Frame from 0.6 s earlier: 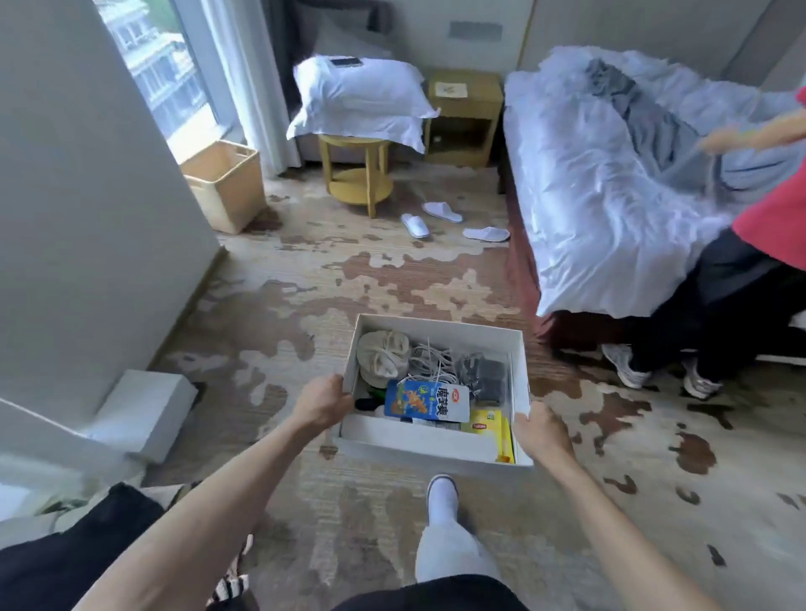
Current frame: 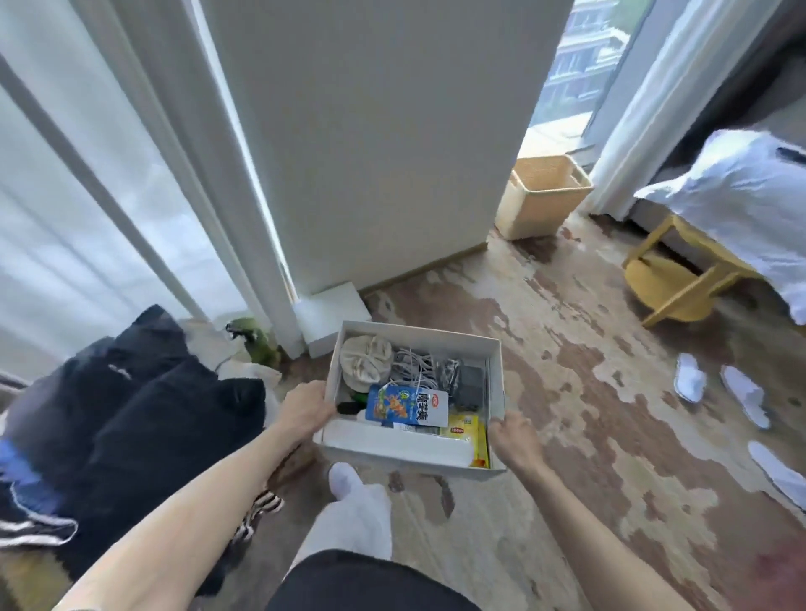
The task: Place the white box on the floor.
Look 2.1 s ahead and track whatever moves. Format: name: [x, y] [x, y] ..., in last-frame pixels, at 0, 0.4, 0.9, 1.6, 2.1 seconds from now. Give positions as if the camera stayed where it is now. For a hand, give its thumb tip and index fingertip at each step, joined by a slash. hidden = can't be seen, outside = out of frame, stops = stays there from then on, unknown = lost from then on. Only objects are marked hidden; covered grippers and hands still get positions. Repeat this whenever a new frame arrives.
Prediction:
open white box filled with assorted items: [413, 397] [360, 302] [355, 251] [336, 268] [331, 289]
left hand: [336, 396]/[329, 403] [292, 328]/[295, 332] [304, 269]/[308, 275] [294, 287]/[298, 290] [293, 308]/[294, 311]
right hand: [496, 422]/[493, 432] [427, 305]/[426, 313] [408, 249]/[405, 255] [377, 258]/[381, 265] [366, 277]/[369, 281]

